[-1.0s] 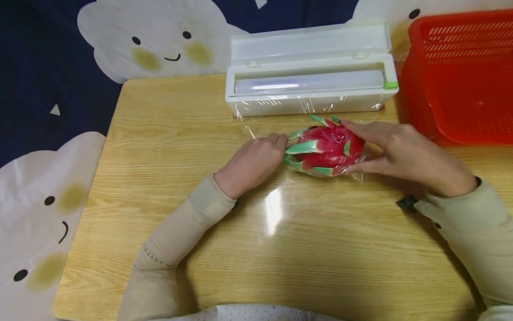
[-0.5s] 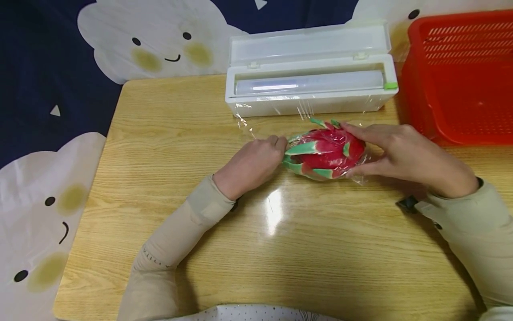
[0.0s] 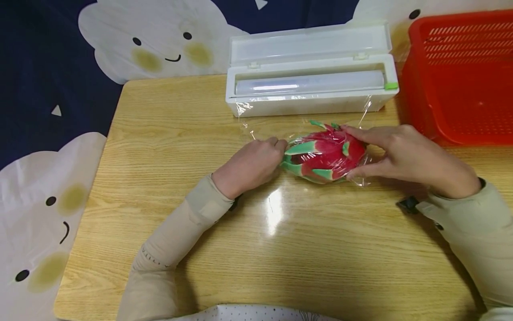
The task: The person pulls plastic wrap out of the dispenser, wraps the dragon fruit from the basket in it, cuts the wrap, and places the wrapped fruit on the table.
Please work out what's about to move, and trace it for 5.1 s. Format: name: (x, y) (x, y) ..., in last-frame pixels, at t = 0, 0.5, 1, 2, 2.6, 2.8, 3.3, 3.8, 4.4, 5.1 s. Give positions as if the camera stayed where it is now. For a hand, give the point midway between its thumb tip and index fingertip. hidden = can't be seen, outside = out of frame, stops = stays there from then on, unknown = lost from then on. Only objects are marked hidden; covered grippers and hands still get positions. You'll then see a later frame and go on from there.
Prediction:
pink dragon fruit: (326, 155) (326, 158) (325, 160) (324, 161) (323, 160) (323, 158) (321, 155) (319, 152) stops
left hand: (280, 155) (279, 160) (281, 162) (280, 167) (279, 168) (280, 166) (281, 161) (280, 156) stops
right hand: (349, 155) (350, 157) (350, 159) (349, 158) (350, 156) (351, 155) (349, 150) (347, 148) (348, 144) (353, 142)

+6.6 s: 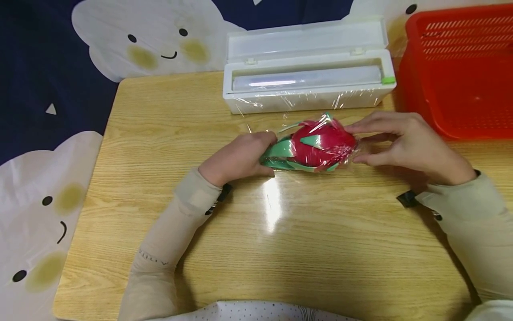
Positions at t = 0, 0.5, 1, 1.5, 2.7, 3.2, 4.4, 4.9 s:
left hand: (277, 162) (276, 156) (278, 150) (278, 151) (279, 154) (280, 151) (279, 146) (278, 145)
right hand: (355, 147) (353, 146) (351, 142) (350, 145) (349, 145) (349, 145) (349, 139) (351, 137)

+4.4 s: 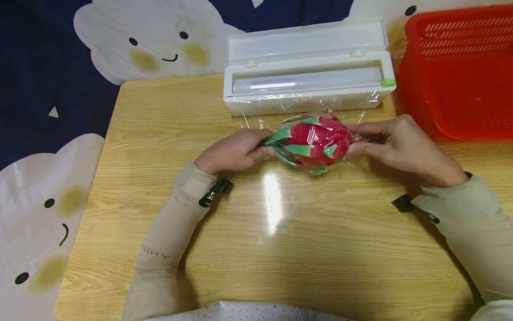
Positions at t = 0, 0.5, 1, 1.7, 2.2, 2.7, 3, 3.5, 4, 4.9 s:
pink dragon fruit: (312, 143) (312, 141) (312, 138) (313, 135) (312, 132) (312, 130) stops
left hand: (280, 148) (279, 147) (276, 146) (274, 143) (273, 141) (277, 132) (274, 128) (296, 128) (302, 131) (302, 131)
right hand: (350, 140) (352, 138) (351, 135) (352, 131) (350, 129) (350, 127) (350, 126) (350, 126) (351, 123) (357, 124)

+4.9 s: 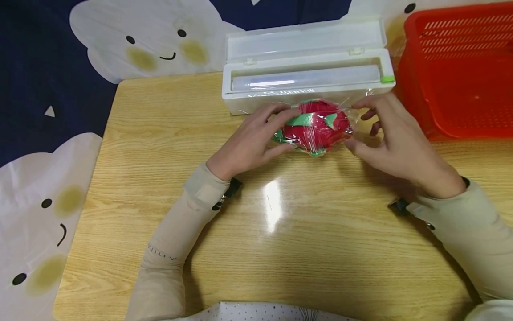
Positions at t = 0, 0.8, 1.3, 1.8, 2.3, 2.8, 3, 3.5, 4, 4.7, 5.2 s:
right hand: (356, 123) (352, 128) (354, 129) (355, 130) (354, 128) (357, 128) (355, 127) (353, 118) (352, 123) (366, 117) (347, 125)

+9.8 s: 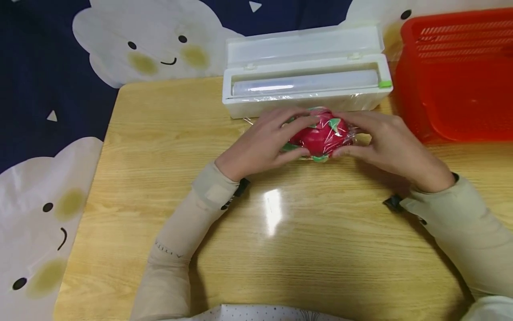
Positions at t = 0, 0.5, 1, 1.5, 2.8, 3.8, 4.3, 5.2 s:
green slide cutter: (386, 84) (386, 84) (386, 84) (386, 84) (383, 85) (378, 87) (376, 86) (373, 87)
right hand: (336, 135) (335, 135) (340, 133) (360, 116) (392, 86) (383, 85) (384, 85) (380, 86)

